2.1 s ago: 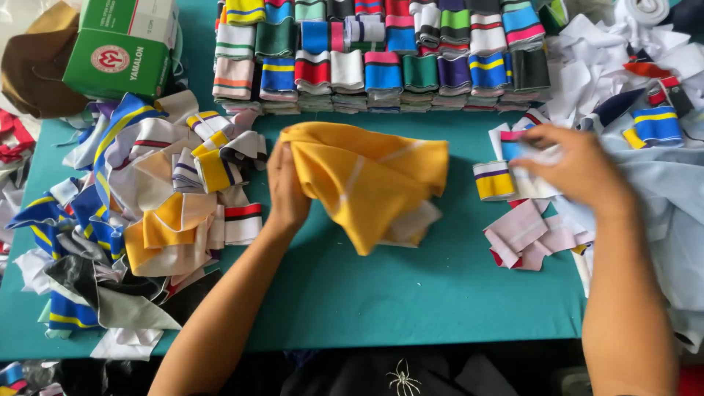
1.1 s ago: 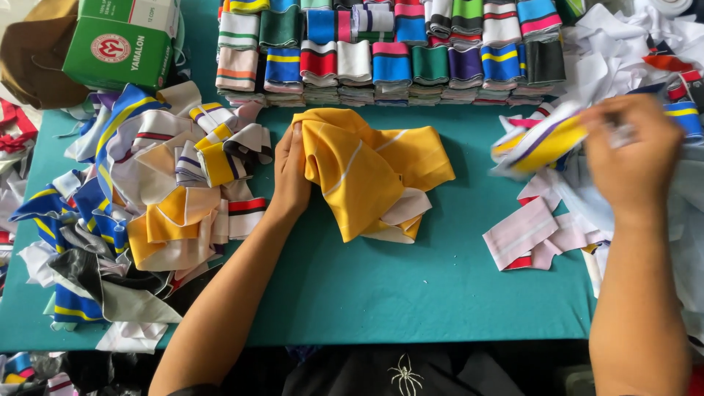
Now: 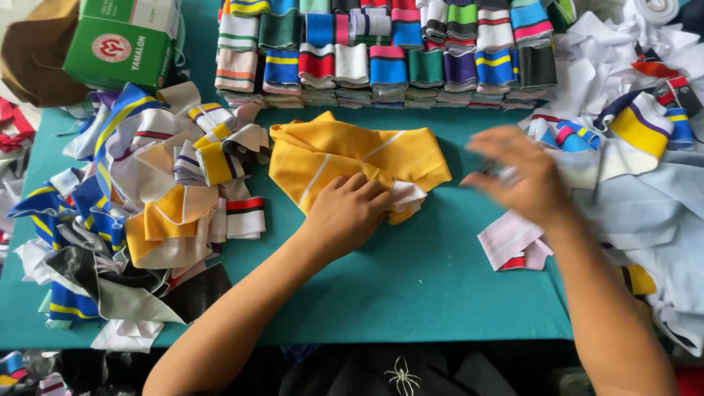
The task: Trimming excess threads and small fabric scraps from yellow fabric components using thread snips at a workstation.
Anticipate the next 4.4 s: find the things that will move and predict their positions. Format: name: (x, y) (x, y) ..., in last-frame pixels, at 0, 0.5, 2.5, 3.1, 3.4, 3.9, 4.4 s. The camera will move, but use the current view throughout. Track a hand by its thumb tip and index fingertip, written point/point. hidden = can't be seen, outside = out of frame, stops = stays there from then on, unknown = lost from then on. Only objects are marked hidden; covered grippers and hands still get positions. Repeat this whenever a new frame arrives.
yellow fabric panel with white backing: (357, 163) (386, 162) (528, 135) (509, 154) (489, 159) (484, 160) (483, 163)
thread snips with a wad of white scrap: (500, 173) (533, 153) (644, 137) (657, 116) (572, 129) (553, 140) (551, 142)
narrow yellow and white fabric scrap: (396, 230) (396, 230) (396, 230) (304, 163) (224, 152) (243, 157) (243, 157)
short yellow, navy and white striped band: (216, 163) (216, 163) (216, 163) (191, 156) (177, 153) (155, 147) (194, 177)
left hand: (389, 207)/(396, 193) (351, 207)/(369, 179) (398, 219)/(404, 142) (203, 166)/(220, 142) (211, 162)/(193, 142) (104, 133)/(109, 137) (166, 183)/(172, 191)
right hand: (465, 181)/(469, 145) (513, 141)/(510, 142) (615, 122)/(641, 126) (628, 107)/(645, 110) (551, 115)/(555, 115) (531, 128)/(529, 123) (529, 129)/(528, 124)

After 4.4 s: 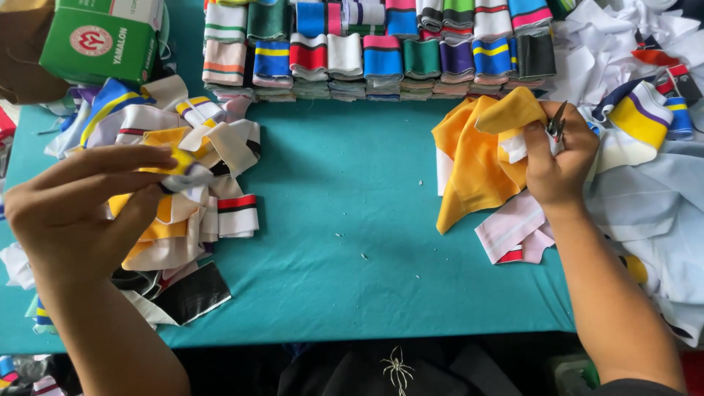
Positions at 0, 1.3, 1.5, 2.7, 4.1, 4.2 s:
yellow fabric panel with white backing: (484, 154) (476, 155) (478, 154) (469, 159) (423, 141) (417, 169)
thread snips with a wad of white scrap: (554, 132) (534, 133) (536, 133) (523, 138) (601, 53) (595, 52)
short yellow, navy and white striped band: (185, 171) (236, 199) stops
white band with purple stripes: hidden (178, 165) (179, 169) (107, 192) (122, 193) (122, 193)
left hand: (156, 176)/(162, 185) (149, 146)/(153, 148) (173, 156)/(150, 136) (4, 104)/(19, 85) (342, 21)/(341, 47) (328, 12)/(329, 37)
right hand: (532, 119)/(530, 114) (515, 122)/(513, 117) (514, 122)/(512, 117) (505, 129)/(503, 122) (546, 36)/(542, 45) (537, 44)/(534, 52)

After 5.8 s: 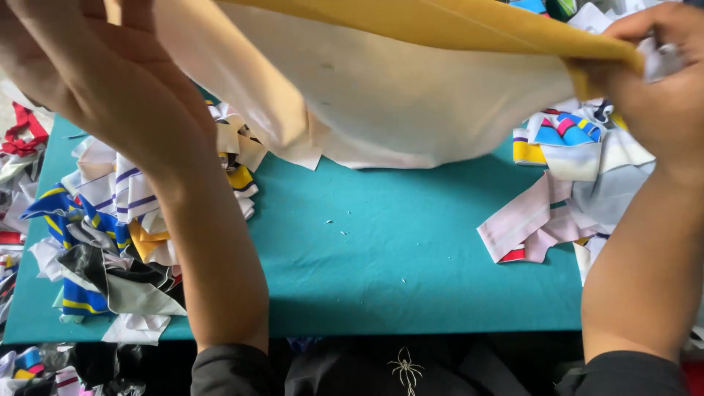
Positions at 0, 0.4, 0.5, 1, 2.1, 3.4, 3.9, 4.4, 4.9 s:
yellow fabric panel with white backing: (385, 77) (414, 111) (424, 123) (463, 168) (326, 113) (407, 163) stops
thread snips with a wad of white scrap: (658, 61) (669, 47) (672, 42) (683, 29) (594, 108) (577, 123) (646, 88) (615, 129) (588, 164)
long yellow, purple and white striped band: (594, 156) (594, 156) (594, 156) (594, 156) (594, 156) (594, 156) (584, 119) (592, 139) (599, 156)
pale pink fabric band: (516, 220) (516, 220) (516, 220) (516, 220) (516, 220) (516, 220) (516, 220) (516, 220) (565, 177)

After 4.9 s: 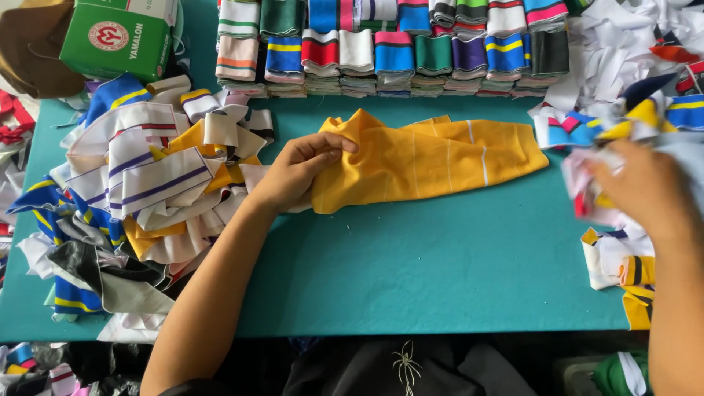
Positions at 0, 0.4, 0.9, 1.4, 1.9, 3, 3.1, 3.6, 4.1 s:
yellow fabric panel with white backing: (416, 162) (417, 162) (401, 151) (409, 69) (414, 126) (400, 127) (400, 127) (402, 125) (407, 129)
thread snips with a wad of white scrap: (600, 165) (578, 145) (497, 182) (673, 28) (450, 175) (440, 178) (443, 182) (423, 184) (413, 207)
left hand: (338, 152)/(354, 154) (338, 154)/(354, 150) (318, 150)/(337, 109) (401, 126)/(437, 86) (378, 156)/(387, 125) (410, 181)/(405, 179) (411, 187)/(409, 183) (410, 186)/(406, 173) (413, 195)/(399, 172)
right hand: (572, 172)/(595, 158) (573, 126)/(556, 121) (483, 189)/(489, 154) outside (455, 151)/(426, 164) (455, 161)/(438, 164) (453, 166)/(434, 167) (436, 180)/(423, 183) (423, 204)/(407, 201)

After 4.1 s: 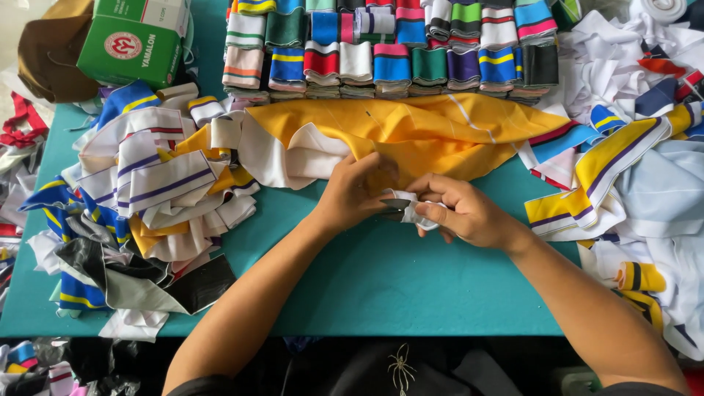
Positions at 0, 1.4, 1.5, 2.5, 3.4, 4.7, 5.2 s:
thread snips with a wad of white scrap: (407, 209) (416, 212) (416, 209) (428, 174) (407, 190) (417, 174) (422, 175)
left hand: (408, 198)/(393, 176) (414, 225)/(375, 244) (412, 231)/(381, 245) (416, 172)/(418, 168) (371, 129)/(359, 87) (396, 152)/(382, 97) (397, 159)/(385, 100)
right hand: (416, 206)/(401, 203) (420, 208)/(414, 206) (419, 208)/(413, 205) (418, 151)/(402, 160) (404, 178)/(394, 193) (421, 157)/(405, 187) (424, 158)/(410, 188)

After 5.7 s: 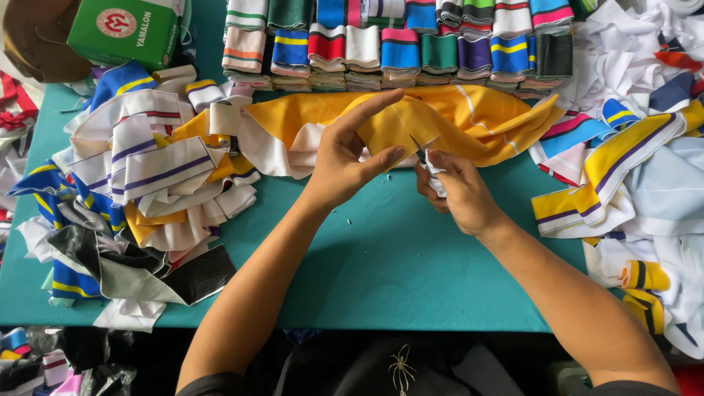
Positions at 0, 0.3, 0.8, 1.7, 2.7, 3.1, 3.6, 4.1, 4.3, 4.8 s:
left hand: (406, 152)/(396, 89) (405, 151)/(395, 87) (405, 150)/(394, 89) (404, 145)/(386, 81) (411, 155)/(392, 94) (410, 153)/(386, 87) (416, 162)/(396, 96) (419, 166)/(398, 96) stops

